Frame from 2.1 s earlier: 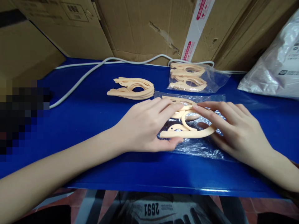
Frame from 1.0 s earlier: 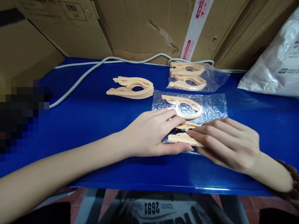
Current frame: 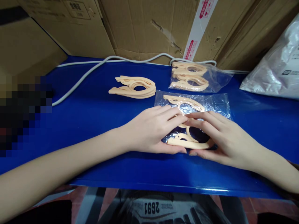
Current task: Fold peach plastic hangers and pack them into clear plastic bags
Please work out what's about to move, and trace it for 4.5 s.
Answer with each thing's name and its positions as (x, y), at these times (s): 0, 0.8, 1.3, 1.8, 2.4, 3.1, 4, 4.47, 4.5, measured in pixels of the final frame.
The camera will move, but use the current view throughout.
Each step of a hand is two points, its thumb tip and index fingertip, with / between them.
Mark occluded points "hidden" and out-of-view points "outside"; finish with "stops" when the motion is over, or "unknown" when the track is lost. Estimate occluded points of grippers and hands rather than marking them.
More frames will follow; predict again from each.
peach folding hanger: (189, 134) (227, 110) (229, 104) (215, 126) (208, 124) (207, 130) (205, 131) stops
left hand: (186, 152)/(186, 121) (177, 152)/(183, 110) (178, 150)/(183, 110) (178, 147)/(181, 111) stops
right hand: (189, 151)/(184, 124) (225, 120)/(225, 107) (229, 114)/(233, 102) (219, 138)/(211, 124) (213, 138)/(207, 125) (212, 143)/(197, 126) (210, 147)/(197, 129) stops

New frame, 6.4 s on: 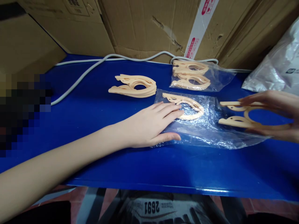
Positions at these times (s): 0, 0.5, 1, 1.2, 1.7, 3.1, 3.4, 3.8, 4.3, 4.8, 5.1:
peach folding hanger: hidden hidden hidden (234, 121) (232, 118) (212, 137) (225, 137) (234, 136) (241, 128) (245, 122) (219, 125)
clear plastic bag: (197, 122) (198, 127) (197, 124) (197, 127) (198, 127) (195, 127) (196, 127) (196, 126) (198, 127) (198, 134) (190, 135)
left hand: (182, 139)/(182, 114) (182, 141)/(183, 114) (180, 138)/(182, 114) (181, 141)/(183, 114) (182, 142)/(183, 114) (180, 140)/(182, 111) (179, 143)/(182, 113) (184, 134)/(186, 117) (183, 129)/(179, 123) (182, 130)/(177, 127) (177, 127)/(188, 121)

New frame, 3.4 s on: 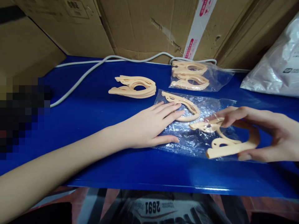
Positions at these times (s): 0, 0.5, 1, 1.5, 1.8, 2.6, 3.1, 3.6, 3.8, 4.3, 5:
peach folding hanger: (224, 136) (232, 135) (239, 127) (243, 121) (217, 124) (212, 141) (201, 134) (196, 133) (189, 133) (191, 135) (183, 135)
peach folding hanger: (183, 106) (184, 106) (184, 109) (184, 109) (179, 108) (178, 114) (178, 107) stops
clear plastic bag: (195, 126) (195, 126) (197, 127) (197, 133) (190, 135) (187, 132) (188, 130) (188, 130) stops
left hand: (179, 142)/(181, 113) (183, 134)/(186, 117) (182, 128)/(178, 123) (181, 129)/(177, 127) (176, 127)/(188, 121) (176, 129)/(180, 111) (183, 146)/(185, 109) (184, 136)/(183, 108) (186, 141)/(186, 109) (182, 155)/(185, 112) (181, 156)/(186, 113)
right hand: (232, 153)/(219, 127) (253, 155)/(227, 125) unknown

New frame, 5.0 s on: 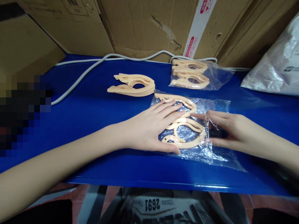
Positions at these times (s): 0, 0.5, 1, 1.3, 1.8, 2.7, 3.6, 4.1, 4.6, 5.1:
right hand: (204, 139)/(190, 114) (201, 126)/(188, 112) (199, 122)/(194, 117) (199, 122)/(195, 115) (204, 126)/(198, 120) (202, 130)/(190, 116) (200, 131)/(190, 115) (201, 130)/(190, 116) (202, 131)/(189, 116) (204, 129)/(190, 115)

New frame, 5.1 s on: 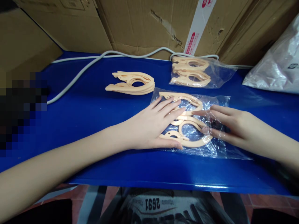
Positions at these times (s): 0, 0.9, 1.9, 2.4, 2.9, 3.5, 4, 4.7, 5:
peach folding hanger: (185, 132) (185, 132) (185, 132) (185, 132) (186, 132) (181, 130) (179, 131) stops
right hand: (206, 128)/(191, 114) (209, 129)/(194, 113) (240, 112)/(223, 108) (225, 116)/(213, 120) (214, 142)/(214, 132) (206, 138)/(194, 117) (202, 139)/(187, 115) (199, 138)/(185, 117) (201, 137)/(187, 113)

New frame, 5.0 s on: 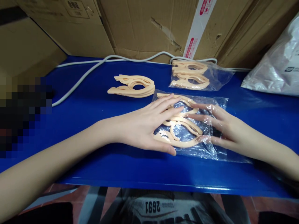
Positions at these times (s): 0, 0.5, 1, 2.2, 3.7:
peach folding hanger: (133, 85) (133, 85) (140, 85) (183, 131) (206, 113)
left hand: (177, 155)/(186, 108) (160, 96)/(156, 72) (157, 98)/(154, 81) (191, 140)/(200, 111) (179, 126)/(183, 97)
right hand: (200, 139)/(186, 115) (212, 127)/(202, 116) (213, 128)/(205, 118) (202, 135)/(196, 130) (211, 129)/(206, 95)

